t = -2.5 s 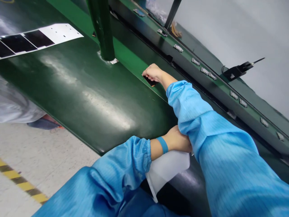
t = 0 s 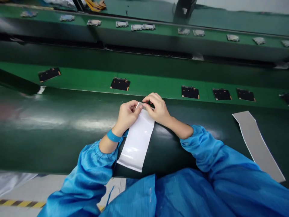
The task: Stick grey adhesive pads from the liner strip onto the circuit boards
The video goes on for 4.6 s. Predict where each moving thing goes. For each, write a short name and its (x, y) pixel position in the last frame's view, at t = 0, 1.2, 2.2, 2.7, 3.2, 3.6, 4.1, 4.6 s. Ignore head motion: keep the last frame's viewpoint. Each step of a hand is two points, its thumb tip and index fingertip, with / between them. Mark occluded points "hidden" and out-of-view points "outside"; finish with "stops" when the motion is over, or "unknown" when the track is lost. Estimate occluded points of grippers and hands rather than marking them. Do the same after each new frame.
white liner strip with grey adhesive pads: (137, 137) (139, 142) (148, 150) (150, 149) (151, 148) (153, 143) (149, 139) (144, 140)
left hand: (144, 107)/(140, 110) (145, 110)/(142, 114) (155, 119)/(155, 120) (156, 119)/(153, 122) (155, 119)/(155, 117) (156, 116)/(154, 118) (146, 107)/(139, 114) (146, 108)/(142, 113)
right hand: (145, 103)/(144, 105) (146, 97)/(146, 91) (76, 82)/(70, 81) (82, 83)/(76, 82) (89, 84)/(83, 84) (94, 86)/(87, 68) (152, 107)/(155, 94) (153, 110)/(154, 99)

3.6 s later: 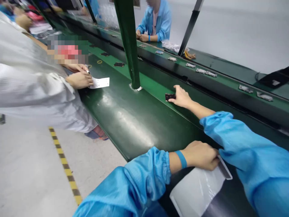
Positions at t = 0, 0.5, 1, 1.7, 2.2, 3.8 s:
white liner strip with grey adhesive pads: (201, 187) (203, 181) (200, 177) (201, 179) (204, 177) (202, 175)
left hand: (220, 162)/(213, 161) (215, 146)/(205, 148) (222, 149)/(208, 149) (224, 153)/(211, 152) (228, 152)/(211, 151) (221, 148)/(212, 146)
right hand: (169, 101)/(173, 88) (223, 150)/(228, 139) (220, 153)/(226, 144) (221, 153)/(227, 144) (227, 151)/(231, 142) (225, 150)/(229, 141)

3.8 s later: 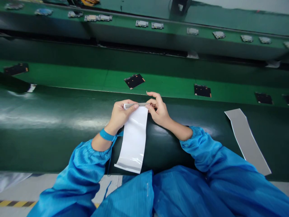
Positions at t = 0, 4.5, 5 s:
white liner strip with grey adhesive pads: (134, 138) (143, 134) (138, 131)
left hand: (140, 106)/(137, 107) (145, 101)/(139, 103) (139, 101)/(137, 104)
right hand: (145, 105)/(147, 95) (145, 98)/(146, 91) (151, 101)/(152, 90)

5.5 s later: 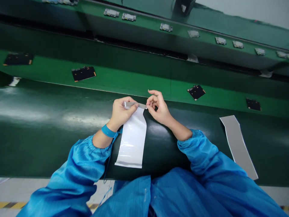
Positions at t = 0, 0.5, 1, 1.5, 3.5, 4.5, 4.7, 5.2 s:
white liner strip with grey adhesive pads: (133, 136) (133, 141) (136, 151) (137, 149) (142, 150) (138, 149) (136, 149) (136, 139)
left hand: (139, 104)/(136, 107) (143, 108)/(142, 111) (150, 117)/(150, 118) (152, 115)/(151, 116) (153, 121)/(153, 115) (153, 118)/(151, 118) (152, 116)/(150, 117) (142, 107)/(141, 109)
right hand: (147, 106)/(148, 93) (150, 98)/(156, 88) (93, 81)/(86, 71) (104, 84)/(96, 76) (67, 74)/(66, 74) (84, 77)/(85, 68) (103, 76)/(106, 74) (146, 105)/(145, 104)

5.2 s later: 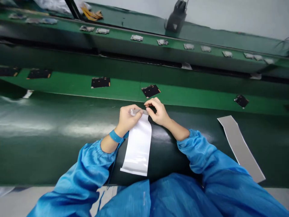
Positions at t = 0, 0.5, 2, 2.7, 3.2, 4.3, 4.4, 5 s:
white liner strip with grey adhesive pads: (138, 142) (139, 139) (138, 145) (141, 152) stops
left hand: (143, 111)/(142, 113) (140, 109)/(138, 112) (144, 113)/(144, 115) (153, 120)/(151, 120) (156, 121)/(150, 121) (152, 118)/(152, 120) stops
right hand: (147, 109)/(146, 108) (147, 108)/(149, 111) (148, 97)/(151, 94) (78, 79)/(73, 74) (79, 83)/(73, 79) (90, 88)/(85, 81) (92, 88)/(86, 82) (95, 85)/(93, 76)

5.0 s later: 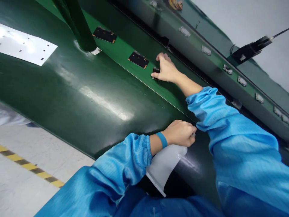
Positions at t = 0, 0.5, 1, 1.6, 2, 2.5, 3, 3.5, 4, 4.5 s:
white liner strip with grey adhesive pads: (165, 162) (165, 164) (165, 163) (165, 161) (164, 162) (164, 161) (169, 155) (174, 155) stops
left hand: (192, 136)/(190, 137) (192, 139)/(186, 138) (193, 138)/(188, 138) (193, 137)/(189, 137) (192, 137)/(190, 137) (192, 136)/(190, 136) (191, 129)/(189, 131) (191, 130)/(187, 131) (190, 131)/(186, 131) (191, 130)/(189, 131)
right hand: (150, 73)/(154, 64) (132, 64)/(136, 65) (140, 68)/(141, 69) (147, 73)/(147, 73) (148, 77)/(151, 76) (154, 81)/(156, 80) (192, 108)/(194, 112) (194, 133)/(194, 134) (195, 133)/(197, 133) (199, 131)/(199, 130)

